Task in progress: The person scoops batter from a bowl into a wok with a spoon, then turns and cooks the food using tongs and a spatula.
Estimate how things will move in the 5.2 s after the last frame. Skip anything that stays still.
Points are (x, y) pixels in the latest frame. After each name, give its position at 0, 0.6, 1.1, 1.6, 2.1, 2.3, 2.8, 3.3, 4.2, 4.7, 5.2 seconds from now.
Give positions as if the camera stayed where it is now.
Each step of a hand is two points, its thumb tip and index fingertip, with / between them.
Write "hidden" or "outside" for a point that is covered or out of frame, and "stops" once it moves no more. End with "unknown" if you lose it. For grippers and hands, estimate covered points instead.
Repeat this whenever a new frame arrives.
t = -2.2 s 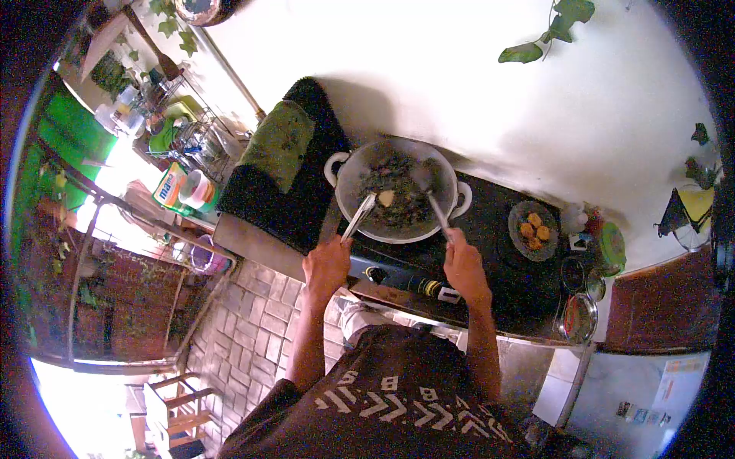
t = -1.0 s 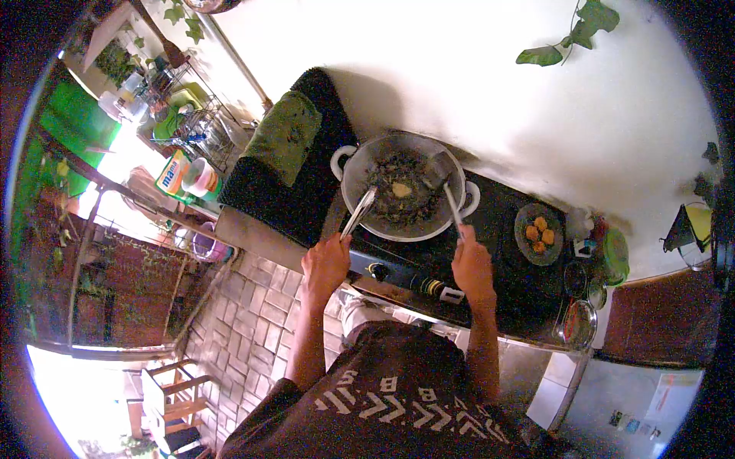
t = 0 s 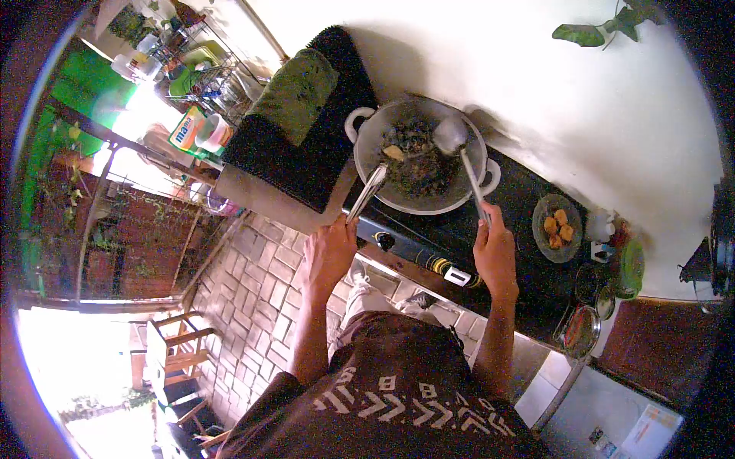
metal tongs: (366, 194) (367, 174) (385, 148) (396, 156) (398, 161) (398, 158) (398, 152) (400, 156) (378, 147) (360, 138) (355, 150)
long metal spatula: (470, 174) (453, 189) (450, 178) (461, 191) (442, 185) (441, 186) (449, 193) (432, 190) (434, 186) (411, 195) (409, 197)
pale yellow fritter: (394, 151) (394, 151) (394, 151) (409, 164) (409, 156) (412, 158) (418, 158) (409, 159) (397, 150) (370, 164) (370, 164)
left hand: (354, 219)/(346, 224) (353, 196)/(343, 206) (368, 160)/(367, 161) (372, 159)/(374, 157) (381, 159)/(383, 155) (381, 159)/(380, 156) (382, 152)/(383, 145) (389, 151)/(390, 142) (358, 151)/(357, 149) (337, 145)/(337, 147) (331, 154)/(328, 160)
right hand: (480, 222)/(481, 207) (471, 226)/(473, 213) (463, 221)/(466, 209) (463, 237)/(469, 224) (446, 230)/(452, 219) (446, 231)/(452, 219) (452, 240)/(458, 226) (446, 226)/(447, 215) (447, 231)/(447, 217) (421, 245)/(425, 231) (423, 251)/(427, 236)

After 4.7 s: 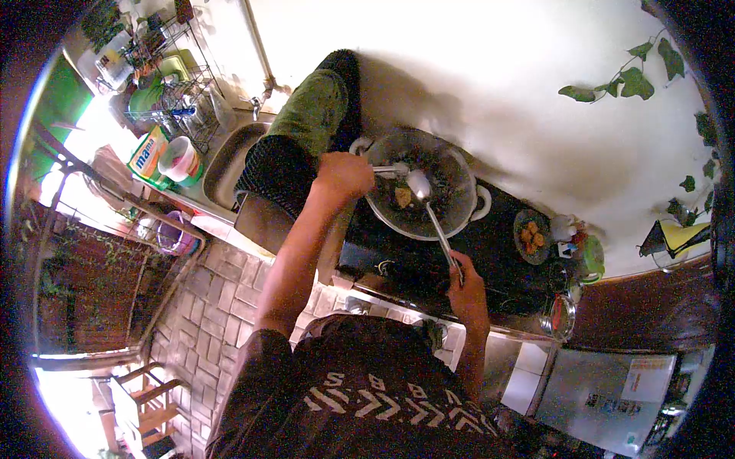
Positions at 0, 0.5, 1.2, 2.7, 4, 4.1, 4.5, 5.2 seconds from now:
metal tongs: (382, 171) (380, 182) (399, 188) (408, 184) (401, 209) (404, 207) (395, 205) (401, 198)
long metal spatula: (436, 224) (435, 226) (464, 224) (487, 226) (439, 239) (447, 236) (451, 232) (447, 221)
pale yellow fritter: (403, 196) (403, 196) (422, 189) hidden (411, 185) (411, 185) (414, 186) (420, 189)
left hand: (361, 177)/(355, 179) (358, 186)/(348, 192) (379, 187)/(376, 188) (395, 173)/(395, 171) (395, 214)/(381, 219) (396, 212)/(382, 220) (386, 214)/(369, 225) (386, 212)/(373, 220)
right hand: (452, 267)/(452, 254) (454, 272)/(453, 259) (473, 268)/(474, 256) (499, 271)/(499, 255) (441, 294)/(447, 282) (445, 295)/(453, 282) (448, 293)/(457, 277) (451, 286)/(454, 273)

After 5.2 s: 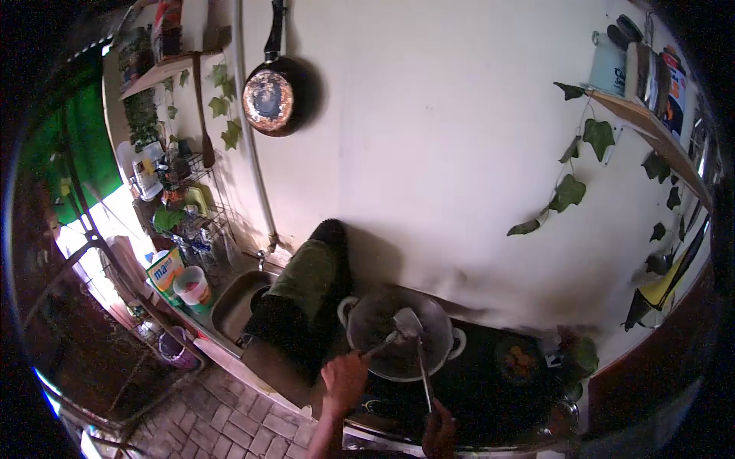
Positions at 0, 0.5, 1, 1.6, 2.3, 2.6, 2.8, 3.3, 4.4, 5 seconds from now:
metal tongs: (379, 348) (408, 347) (382, 347) (387, 345) (386, 344) (391, 343) (400, 353) (405, 360) (380, 330) (371, 334)
long metal spatula: (421, 363) (438, 364) (425, 353) (426, 367) (429, 369) (448, 349) (447, 354) (481, 367) (463, 356) (447, 344)
left hand: (366, 359)/(356, 365) (400, 357)/(390, 361) (371, 357)/(365, 357) (375, 348)/(373, 348) (376, 351)/(374, 350) (380, 352)/(375, 352) (390, 356)/(385, 357) (395, 367)/(389, 368) (364, 336)/(362, 338) (361, 342)/(347, 343)
right hand: (428, 416)/(431, 405) (455, 411)/(455, 399) (430, 405)/(434, 392) (438, 390)/(441, 381) (450, 391)/(448, 383) (467, 380)/(461, 367) (463, 383)/(453, 376) (486, 380)/(482, 380) (477, 358)/(473, 362) (461, 342)/(456, 345)

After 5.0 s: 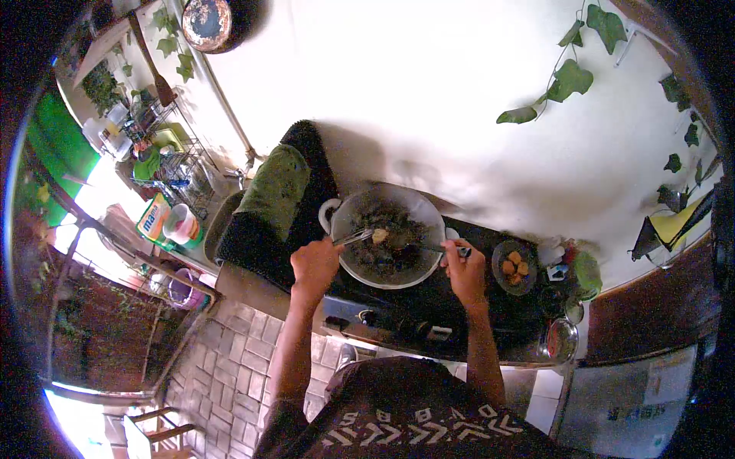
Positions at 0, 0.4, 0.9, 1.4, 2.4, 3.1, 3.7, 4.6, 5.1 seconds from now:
metal tongs: (350, 239) (355, 238) (363, 241) (357, 243) (356, 269) (364, 265) (367, 269) stops
long metal spatula: (434, 248) (444, 251) (444, 256) (435, 259) (425, 278) (425, 273) (424, 274) (425, 293) (422, 291)
left hand: (340, 249)/(326, 251) (343, 246)/(331, 249) (347, 248)/(339, 251) (341, 255)/(333, 262) (341, 282)/(334, 283) (352, 288)/(343, 284) (357, 291)/(354, 297) (362, 294)/(354, 300) (367, 292)/(356, 291)
right hand: (449, 245)/(445, 248) (464, 256)/(460, 257) (463, 281)/(458, 276) (455, 294)/(451, 287) (448, 320)/(446, 319) (458, 319)/(453, 315) (442, 322)/(449, 320) (451, 332)/(452, 316) (447, 326)/(448, 316)

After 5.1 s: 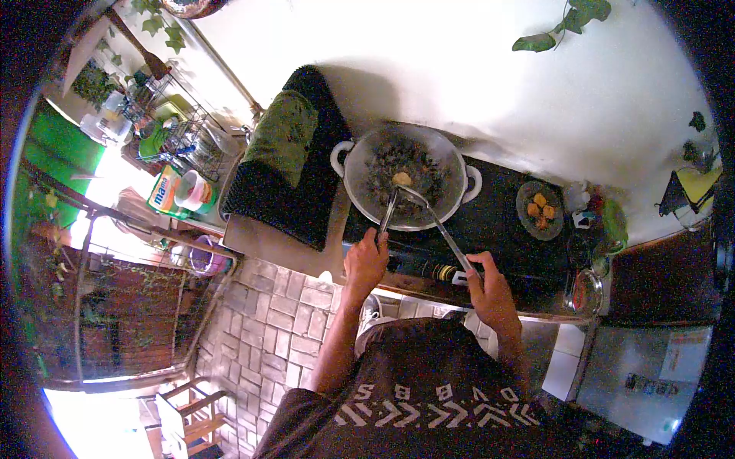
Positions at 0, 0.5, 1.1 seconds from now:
long metal spatula: (443, 231) (437, 214) (441, 214)
right hand: (471, 269)/(472, 258) (457, 253)/(459, 243) (462, 253)/(465, 242)

